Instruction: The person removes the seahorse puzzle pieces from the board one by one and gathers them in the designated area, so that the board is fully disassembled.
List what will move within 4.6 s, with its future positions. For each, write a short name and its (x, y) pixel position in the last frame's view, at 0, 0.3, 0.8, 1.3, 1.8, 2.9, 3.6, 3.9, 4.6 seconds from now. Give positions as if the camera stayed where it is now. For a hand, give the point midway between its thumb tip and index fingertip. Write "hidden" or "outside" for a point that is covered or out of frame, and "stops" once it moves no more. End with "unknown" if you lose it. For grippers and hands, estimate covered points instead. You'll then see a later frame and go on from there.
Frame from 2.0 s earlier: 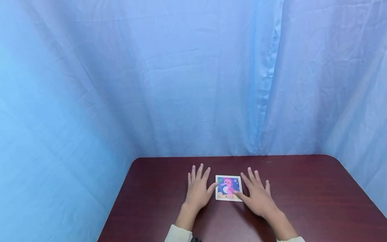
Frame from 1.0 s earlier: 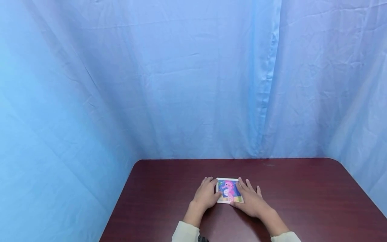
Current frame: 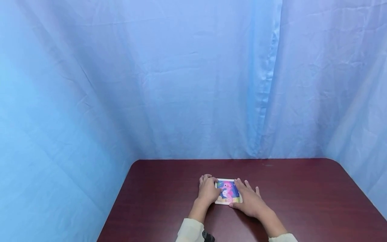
blue-green corner puzzle piece: (220, 184) (220, 184) (220, 184) (220, 184) (220, 184) (221, 184) (220, 183) (216, 184) (203, 184)
left hand: (222, 183) (222, 184) (222, 184) (223, 184) (222, 183) (222, 183) (220, 181) (217, 181) (205, 180)

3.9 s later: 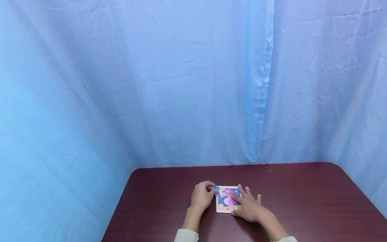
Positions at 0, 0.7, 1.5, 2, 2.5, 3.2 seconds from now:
blue-green corner puzzle piece: (216, 190) (204, 190) (193, 190) stops
left hand: (217, 187) (206, 186) (195, 187) (192, 187) stops

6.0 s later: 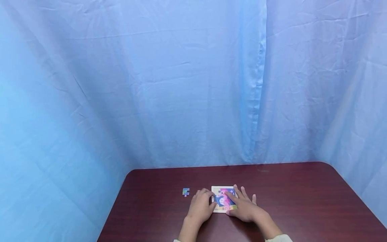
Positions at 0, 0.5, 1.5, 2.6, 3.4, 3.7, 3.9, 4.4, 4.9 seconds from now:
blue and white edge puzzle piece: (218, 199) (218, 199) (217, 199) (217, 199) (217, 200) (216, 199) (215, 199) (210, 200) (205, 200)
left hand: (218, 198) (219, 196) (218, 197) (217, 194) (217, 196) (216, 195) (215, 195) (209, 195) (205, 195)

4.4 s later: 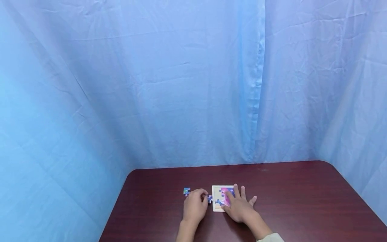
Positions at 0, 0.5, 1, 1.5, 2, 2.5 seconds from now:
blue and white edge puzzle piece: (210, 199) (205, 199) (200, 201) (195, 201) (190, 201) (187, 200)
left hand: (210, 194) (206, 195) (201, 195) (195, 197) (190, 197) (188, 196)

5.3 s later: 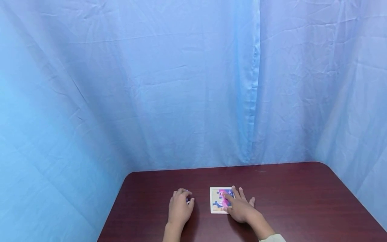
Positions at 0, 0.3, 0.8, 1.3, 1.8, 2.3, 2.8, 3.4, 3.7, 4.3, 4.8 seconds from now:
left hand: (196, 195) (201, 196) (207, 200) (212, 202) (216, 203) stops

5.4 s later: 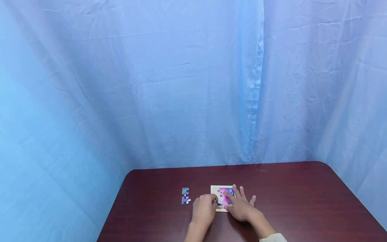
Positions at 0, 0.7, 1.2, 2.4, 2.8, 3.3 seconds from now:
blue and sandy corner puzzle piece: (216, 204) (215, 205) (208, 206) (195, 206) (191, 207) (188, 208)
left hand: (218, 201) (217, 198) (212, 199) (196, 200) (194, 200) (189, 199)

